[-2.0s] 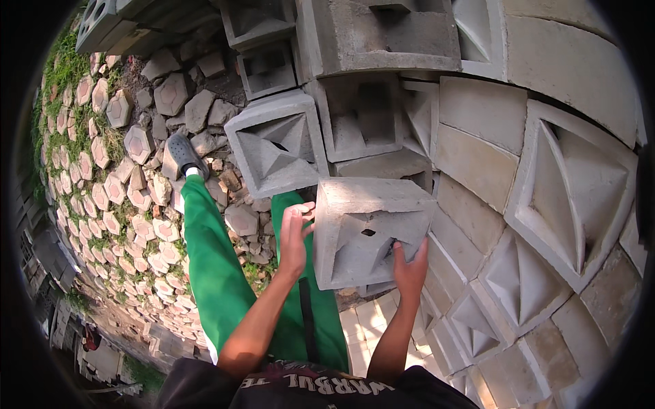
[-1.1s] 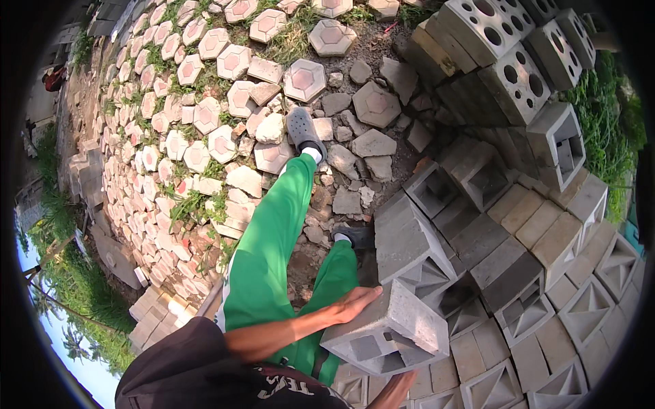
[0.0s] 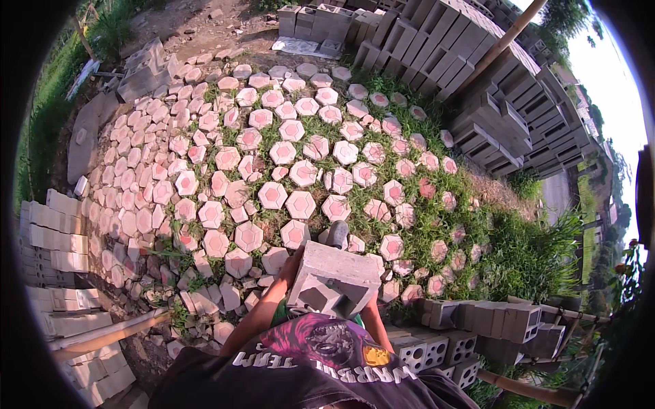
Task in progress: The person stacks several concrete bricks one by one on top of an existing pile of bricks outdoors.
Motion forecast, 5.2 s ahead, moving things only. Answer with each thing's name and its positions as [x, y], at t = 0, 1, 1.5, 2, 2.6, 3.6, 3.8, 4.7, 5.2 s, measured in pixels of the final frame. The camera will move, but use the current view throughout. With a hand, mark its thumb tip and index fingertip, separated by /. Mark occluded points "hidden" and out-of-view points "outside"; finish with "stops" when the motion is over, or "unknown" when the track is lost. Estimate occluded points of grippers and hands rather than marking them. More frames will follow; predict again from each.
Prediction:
light gray patterned concrete brick: [334, 283] [360, 89] [333, 47] [316, 13] outside outside outside [306, 5] [309, 4]
left hand: [299, 247]/[309, 254] [341, 65]/[346, 81] [306, 37]/[316, 45] [292, 19]/[299, 24] [289, 3]/[295, 6] outside outside [306, 8]/[309, 10] [307, 9]/[311, 12]
right hand: [373, 272]/[359, 268] [383, 97]/[375, 99] [354, 53]/[345, 55] [328, 12]/[321, 17] [326, 3]/[320, 5] outside outside [302, 14]/[301, 18] [303, 14]/[303, 14]

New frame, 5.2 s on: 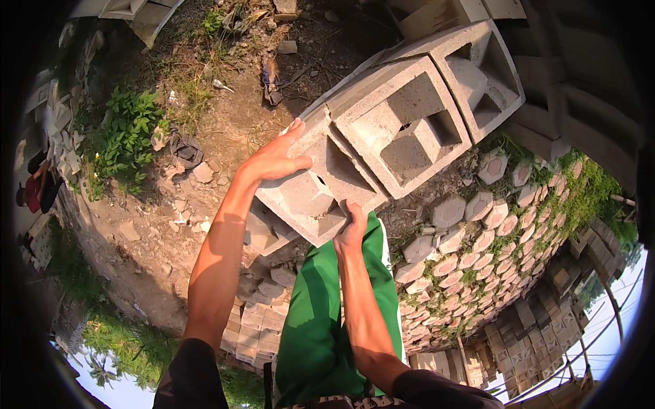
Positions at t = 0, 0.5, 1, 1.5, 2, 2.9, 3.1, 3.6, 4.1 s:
light gray patterned concrete brick: [319, 184] [318, 184] [320, 182] [322, 187] [357, 227] hidden hidden hidden hidden
left hand: [311, 164]/[300, 123] [318, 120]/[324, 117] [321, 122]/[326, 116] [297, 121]/[302, 130] [386, 299]/[383, 291] [546, 325]/[550, 322] [562, 313]/[561, 308] [566, 315]/[563, 311] [547, 330]/[551, 325]
right hand: [352, 201]/[348, 202] [380, 194]/[358, 179] [378, 193]/[357, 179] [371, 197]/[342, 182] [413, 309]/[404, 296] [533, 326]/[523, 326] [537, 327]/[530, 328] [537, 338]/[534, 335] [529, 341]/[527, 340]

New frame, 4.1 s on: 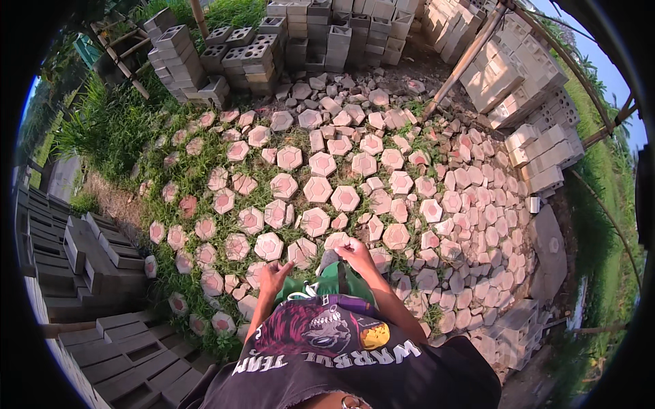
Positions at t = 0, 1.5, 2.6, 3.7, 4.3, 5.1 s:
darker gray patterned concrete brick: hidden [321, 5] [321, 5] [323, 9] [323, 23] [305, 47]
left hand: [294, 265]/[283, 277] [300, 60]/[304, 71] [297, 40]/[296, 40] [308, 17]/[314, 22] [313, 41]/[322, 44] [305, 70]/[304, 72]
right hand: [338, 249]/[341, 249] [337, 65]/[340, 75] [330, 32]/[331, 36] [333, 15]/[337, 15] [336, 25]/[337, 25] [301, 49]/[305, 59]

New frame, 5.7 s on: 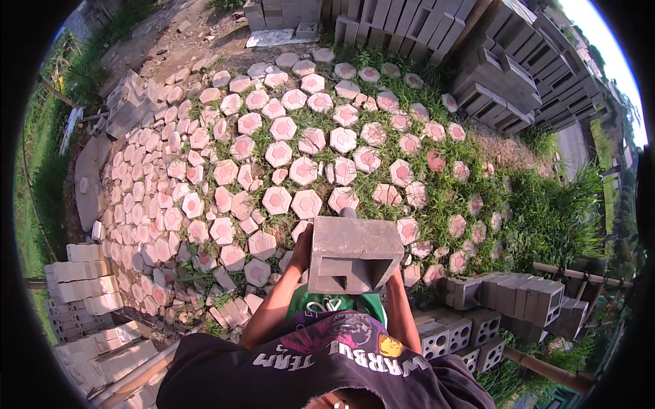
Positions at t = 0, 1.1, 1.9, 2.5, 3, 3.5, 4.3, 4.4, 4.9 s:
darker gray patterned concrete brick: [353, 256] [325, 70] [303, 16] outside outside outside outside stops
left hand: [312, 225]/[326, 228] [292, 54]/[305, 64] [274, 18]/[286, 20] outside outside outside outside stops
right hand: [383, 251]/[378, 242] [351, 73]/[345, 73] [322, 11]/[314, 16] outside outside outside outside stops

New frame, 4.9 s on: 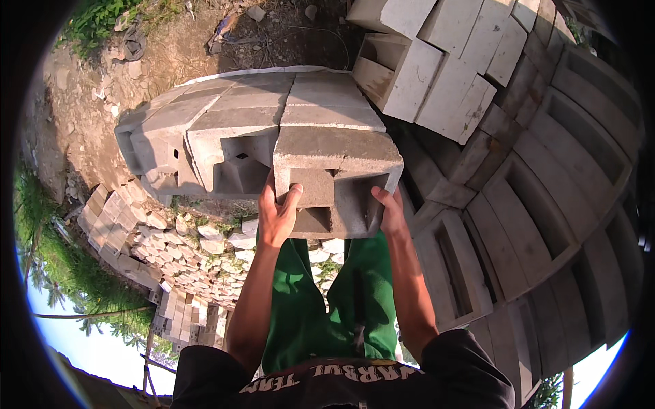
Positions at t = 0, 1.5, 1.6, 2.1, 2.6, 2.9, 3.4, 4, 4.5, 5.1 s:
darker gray patterned concrete brick: [336, 184] [325, 183] [327, 183] [317, 178] [335, 147] [335, 147] [335, 147] hidden hidden hidden
left hand: [297, 187]/[286, 167] [286, 183]/[277, 167] [287, 182]/[279, 167] [284, 173]/[277, 161] [258, 199]/[248, 166] [177, 219]/[178, 224] [276, 262]/[260, 263] [311, 355]/[311, 350] [334, 367]/[333, 361] [341, 369]/[342, 363]
right hand: [373, 191]/[375, 163] [365, 188]/[379, 148] [366, 188]/[381, 147] [356, 174]/[375, 141] [369, 258]/[377, 243] [304, 303]/[298, 300] [306, 325]/[304, 316] [307, 350]/[308, 343] [324, 362]/[322, 357] [319, 365]/[321, 363]

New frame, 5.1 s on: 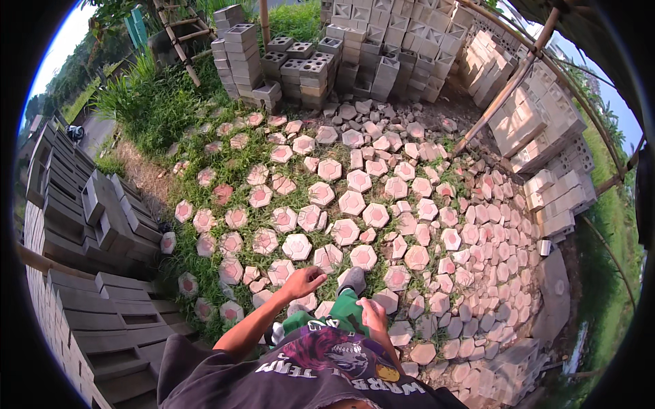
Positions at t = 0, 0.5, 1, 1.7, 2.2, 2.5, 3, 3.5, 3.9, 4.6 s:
left hand: [326, 277]/[322, 278] [361, 227]/[357, 230] [382, 170]/[379, 177] [380, 115]/[373, 118] [383, 81]/[376, 85] [392, 78]/[395, 86] [387, 75]/[389, 84] [384, 63]/[388, 68] [378, 67]/[378, 72] [362, 46]/[360, 54]
right hand: [364, 299]/[358, 304] [404, 226]/[400, 230] [411, 190]/[409, 195] [399, 133]/[397, 138] [401, 85]/[399, 90] [410, 90]/[409, 94] [410, 91]/[410, 96] [400, 66]/[399, 70] [387, 60]/[387, 63] [373, 52]/[379, 54]

